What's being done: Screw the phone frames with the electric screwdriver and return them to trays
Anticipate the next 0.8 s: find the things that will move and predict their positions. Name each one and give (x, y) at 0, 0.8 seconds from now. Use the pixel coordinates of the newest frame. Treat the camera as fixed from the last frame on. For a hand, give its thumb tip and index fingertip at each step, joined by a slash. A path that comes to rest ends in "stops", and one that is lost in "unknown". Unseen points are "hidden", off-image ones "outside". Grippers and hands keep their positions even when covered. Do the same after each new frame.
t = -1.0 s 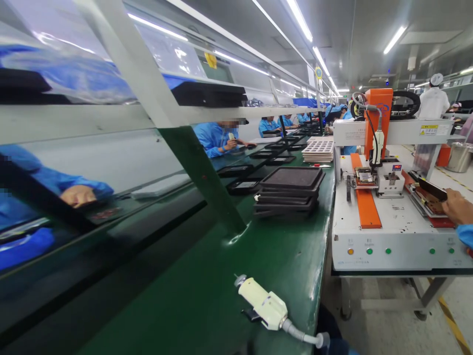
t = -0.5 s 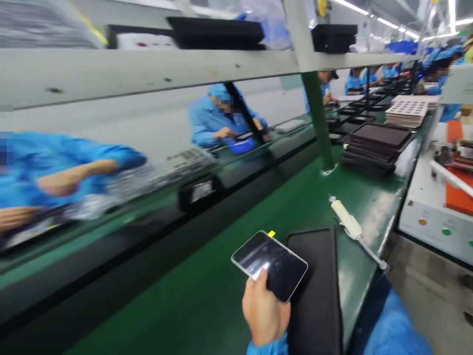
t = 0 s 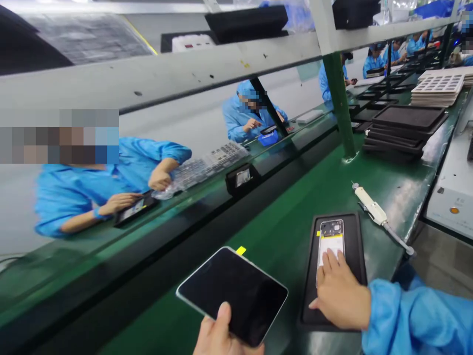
phone frame with yellow tab: (331, 254) (337, 265)
phone frame with yellow tab: (232, 295) (360, 207)
left hand: (237, 288)/(233, 298) (352, 219)/(361, 217)
right hand: (315, 289)/(321, 266) (343, 199)/(356, 172)

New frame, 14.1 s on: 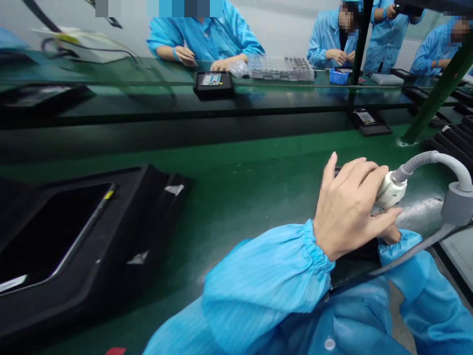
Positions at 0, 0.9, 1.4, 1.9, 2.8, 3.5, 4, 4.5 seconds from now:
phone frame with yellow tab: hidden hidden hidden (347, 195) (340, 200) (339, 201) (335, 201) (293, 196)
black foam tray: (351, 232) (351, 232) (351, 232) (351, 232) (351, 232) (346, 210) (349, 211) (298, 215)
left hand: (395, 209)/(390, 175) (408, 205)/(398, 180) (395, 204)/(386, 177) (368, 186)/(364, 167) (345, 218)/(330, 189) (360, 210)/(342, 178) (326, 196)/(326, 170) (218, 246)/(232, 233)

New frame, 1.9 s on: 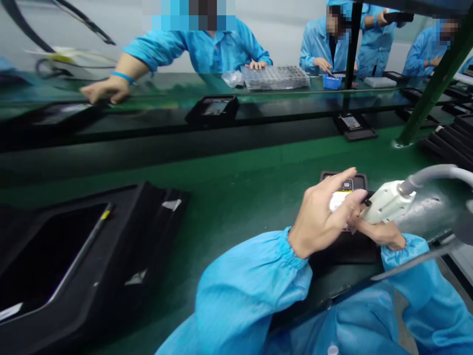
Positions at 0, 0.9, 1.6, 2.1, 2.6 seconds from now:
white electric screwdriver: (387, 203) (391, 188) stops
phone frame with yellow tab: (344, 202) (339, 205) (338, 206) (334, 206) (291, 204)
black foam tray: (349, 221) (349, 221) (343, 218) (344, 219) (304, 222)
left hand: (364, 192)/(359, 172) (345, 222)/(329, 194) (359, 213)/(340, 182) (325, 201)/(324, 176) (218, 260)/(232, 245)
right hand: (343, 218)/(343, 210) (392, 231)/(391, 219) (364, 237)/(365, 229) (369, 231)/(364, 228) (332, 228)/(339, 213)

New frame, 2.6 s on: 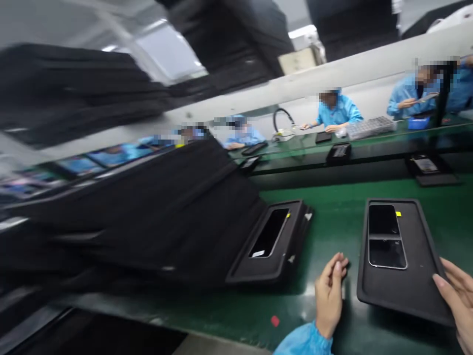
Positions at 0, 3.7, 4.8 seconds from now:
phone frame with yellow tab: (270, 233) (392, 197) outside
left hand: (339, 264)/(340, 255) (407, 194)/(400, 187) outside

